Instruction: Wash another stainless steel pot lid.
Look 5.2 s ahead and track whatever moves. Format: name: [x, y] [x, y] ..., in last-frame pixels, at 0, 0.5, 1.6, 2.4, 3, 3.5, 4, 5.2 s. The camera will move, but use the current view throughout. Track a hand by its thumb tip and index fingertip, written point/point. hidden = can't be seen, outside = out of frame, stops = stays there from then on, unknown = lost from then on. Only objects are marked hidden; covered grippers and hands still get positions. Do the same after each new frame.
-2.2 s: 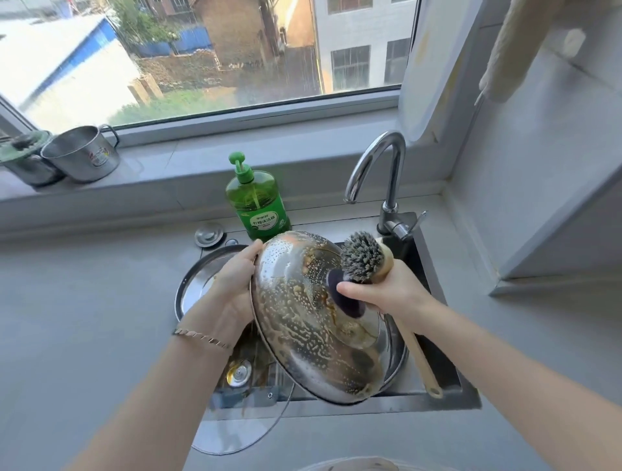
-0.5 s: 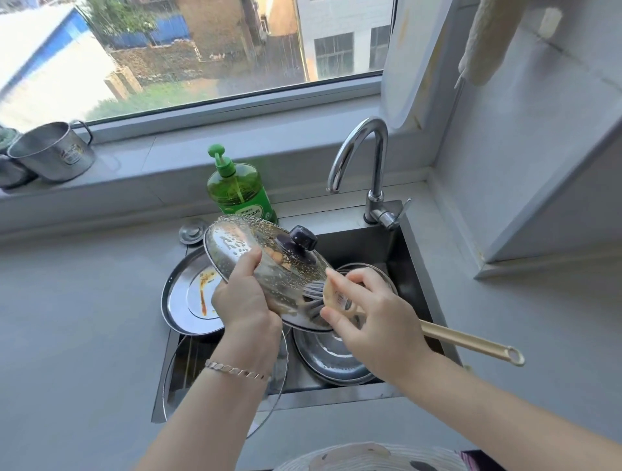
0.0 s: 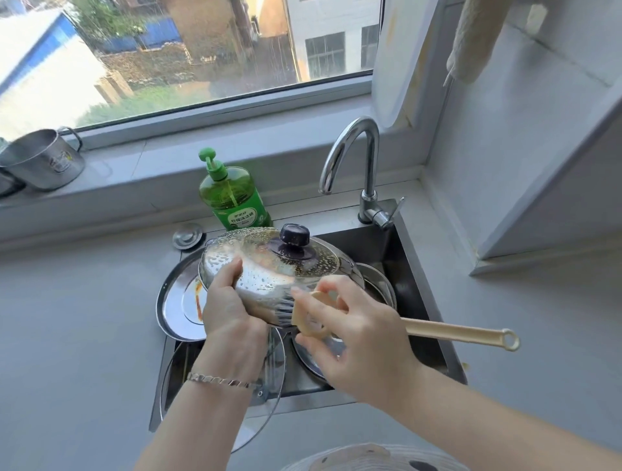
domed steel pot lid with black knob: [280, 272] [274, 261] [291, 294] [297, 299] [270, 279] [273, 266] [283, 281] [312, 313]
long-handled beige dish brush: [400, 326] [424, 318] [401, 272] [392, 268] [394, 321] [392, 286] [417, 279] [384, 295]
left hand: [248, 254]/[251, 263] [244, 249]/[249, 245] [285, 285]/[289, 271] [285, 288]/[288, 268] [261, 267]/[255, 264] [263, 263]/[254, 246] [293, 278]/[292, 271] [268, 259]/[277, 256]
right hand: [301, 334]/[295, 290] [333, 292]/[335, 256] [304, 247]/[303, 220] [301, 260]/[299, 225] [306, 303]/[302, 267] [335, 256]/[343, 227] [328, 251]/[332, 235] [317, 276]/[325, 267]

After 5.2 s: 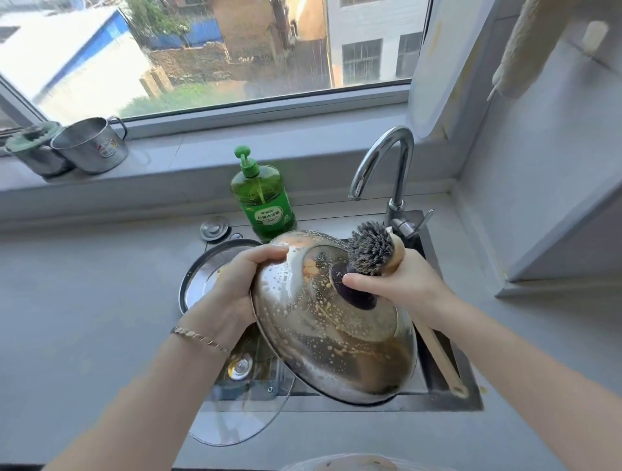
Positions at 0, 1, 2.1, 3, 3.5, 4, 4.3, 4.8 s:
domed steel pot lid with black knob: [333, 316] [313, 273] [297, 266] [320, 268] [338, 286] [324, 270] [347, 281] [360, 299]
long-handled beige dish brush: [408, 306] [435, 345] [407, 298] [481, 305] [487, 302] [478, 316] [447, 307] [415, 300]
left hand: [295, 258]/[303, 256] [323, 287]/[322, 281] [313, 270]/[318, 272] [316, 293]/[322, 275] [328, 311]/[338, 294] [315, 299]/[325, 278] [320, 299]/[333, 286] [366, 273]/[356, 270]
right hand: [341, 280]/[350, 271] [341, 305]/[346, 291] [308, 307]/[303, 276] [399, 256]/[398, 253] [394, 275]/[390, 271] [386, 280]/[380, 272] [421, 289]/[424, 299] [379, 330]/[391, 297]

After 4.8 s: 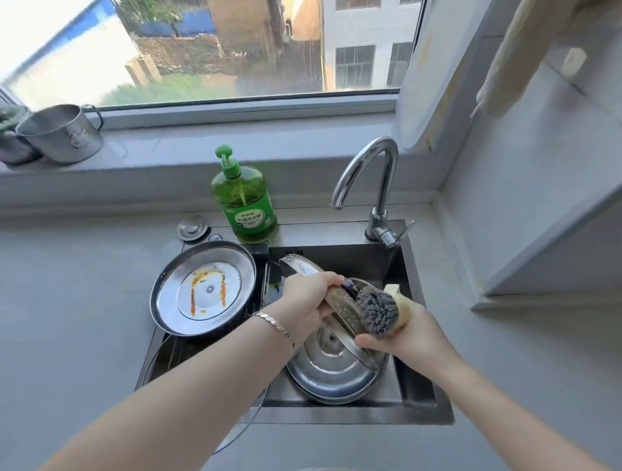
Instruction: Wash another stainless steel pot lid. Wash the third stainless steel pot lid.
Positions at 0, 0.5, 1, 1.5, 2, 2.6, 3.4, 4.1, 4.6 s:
domed steel pot lid with black knob: [335, 313] [347, 337] [344, 336] [348, 354] [351, 343] stops
long-handled beige dish brush: [391, 316] [395, 298] [395, 337] [388, 318] [353, 304] [266, 234] [264, 229] [225, 271] [233, 277]
left hand: [343, 284]/[334, 281] [332, 270]/[334, 276] [299, 289]/[302, 291] [290, 292]/[289, 294] [258, 247]/[263, 241] [237, 145]/[240, 157] [240, 157]/[246, 158] [182, 319]/[166, 333] [182, 335]/[186, 320]
right hand: [353, 345]/[367, 311] [371, 292]/[380, 286] [370, 312]/[375, 306] [389, 319]/[393, 314] [325, 278]/[325, 278] [246, 180]/[235, 201] [242, 181]/[233, 201] [215, 255]/[224, 276] [223, 260]/[232, 282]

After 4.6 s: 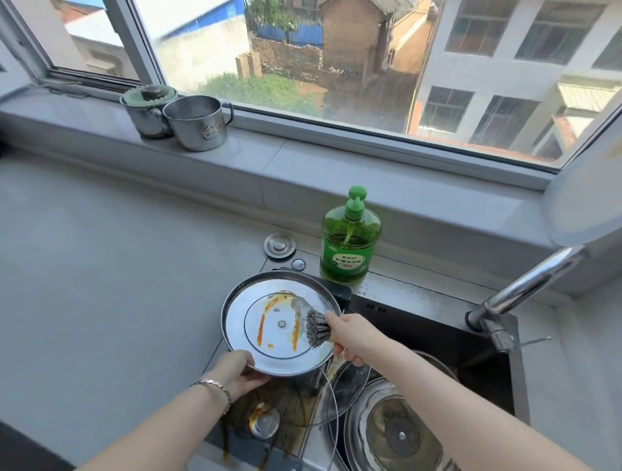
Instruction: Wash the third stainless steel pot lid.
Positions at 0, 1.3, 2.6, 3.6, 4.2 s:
flat steel pot lid with white knob: [282, 323] [435, 405] outside outside outside
long-handled beige dish brush: [328, 333] outside outside outside outside
left hand: [254, 372]/[259, 353] [384, 466]/[395, 397] outside/[449, 451] outside outside/[453, 443]
right hand: [325, 311]/[325, 337] [470, 467]/[437, 411] [513, 424]/[482, 373] outside/[459, 414] [548, 404]/[514, 352]

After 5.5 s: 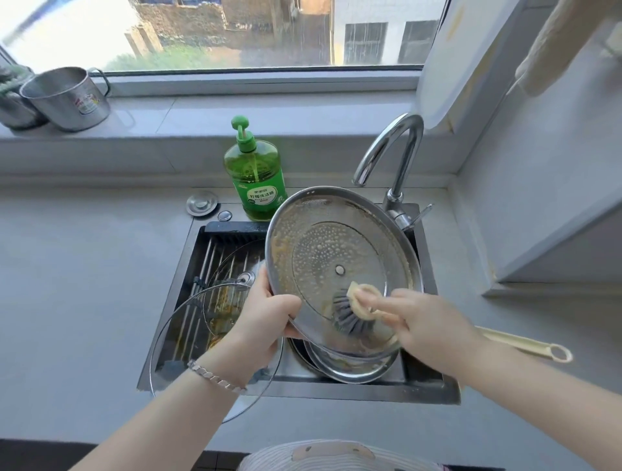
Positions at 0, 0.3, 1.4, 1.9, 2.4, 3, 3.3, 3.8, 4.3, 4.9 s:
flat steel pot lid with white knob: [342, 272] [335, 262] [329, 273] [351, 311] [317, 308] [323, 331] [330, 324] [322, 297] [330, 278] [339, 304]
long-handled beige dish brush: [452, 328] [455, 326] [394, 332] [379, 323] [438, 280] [402, 269] [445, 273] [397, 254] [405, 266] [457, 273]
left hand: [301, 312]/[302, 262] [289, 308]/[294, 259] [249, 254]/[263, 264] [264, 282]/[284, 284] [246, 281]/[257, 279] [274, 272]/[275, 296] [259, 267]/[263, 292] [257, 254]/[270, 279] [284, 299]/[286, 282] [301, 234]/[296, 250]
right hand: [382, 306]/[349, 280] [383, 300]/[348, 272] [331, 326]/[277, 308] [319, 321]/[276, 303] [379, 255]/[358, 228] [304, 238]/[316, 216] [353, 238]/[358, 228] [375, 249]/[386, 242] [399, 262]/[400, 256] [377, 231]/[374, 222]

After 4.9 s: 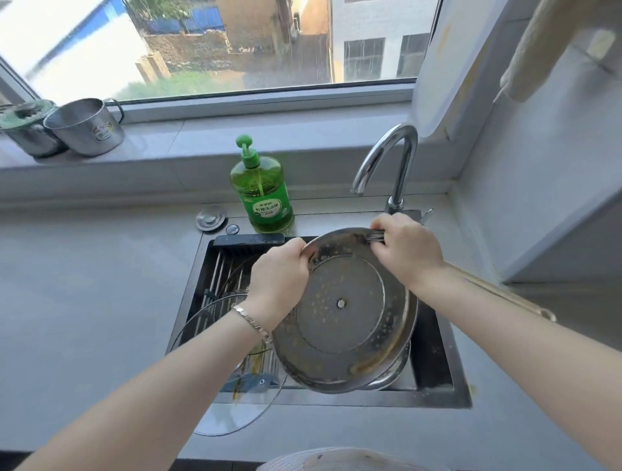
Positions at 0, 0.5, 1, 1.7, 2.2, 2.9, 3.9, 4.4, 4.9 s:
flat steel pot lid with white knob: [343, 309] [326, 249] [333, 267] [331, 309] [327, 320] [324, 317] [331, 297] [312, 308] [295, 291]
long-handled beige dish brush: [457, 274] [390, 380] [407, 314] [439, 350] [354, 281] [412, 300] [375, 266] [409, 315] [344, 293]
left hand: [304, 243]/[300, 258] [272, 268]/[282, 278] [340, 352]/[323, 293] [329, 289]/[326, 285] [344, 297]/[345, 296] [343, 293]/[340, 291] [298, 227]/[316, 251] [289, 244]/[314, 251] [265, 243]/[289, 245]
right hand: [377, 237]/[374, 228] [352, 308]/[356, 311] [394, 303]/[397, 297] [384, 258]/[387, 285] [336, 286]/[335, 237] [340, 278]/[334, 239] [353, 255]/[357, 232] [318, 307]/[307, 274] [322, 286]/[319, 258]

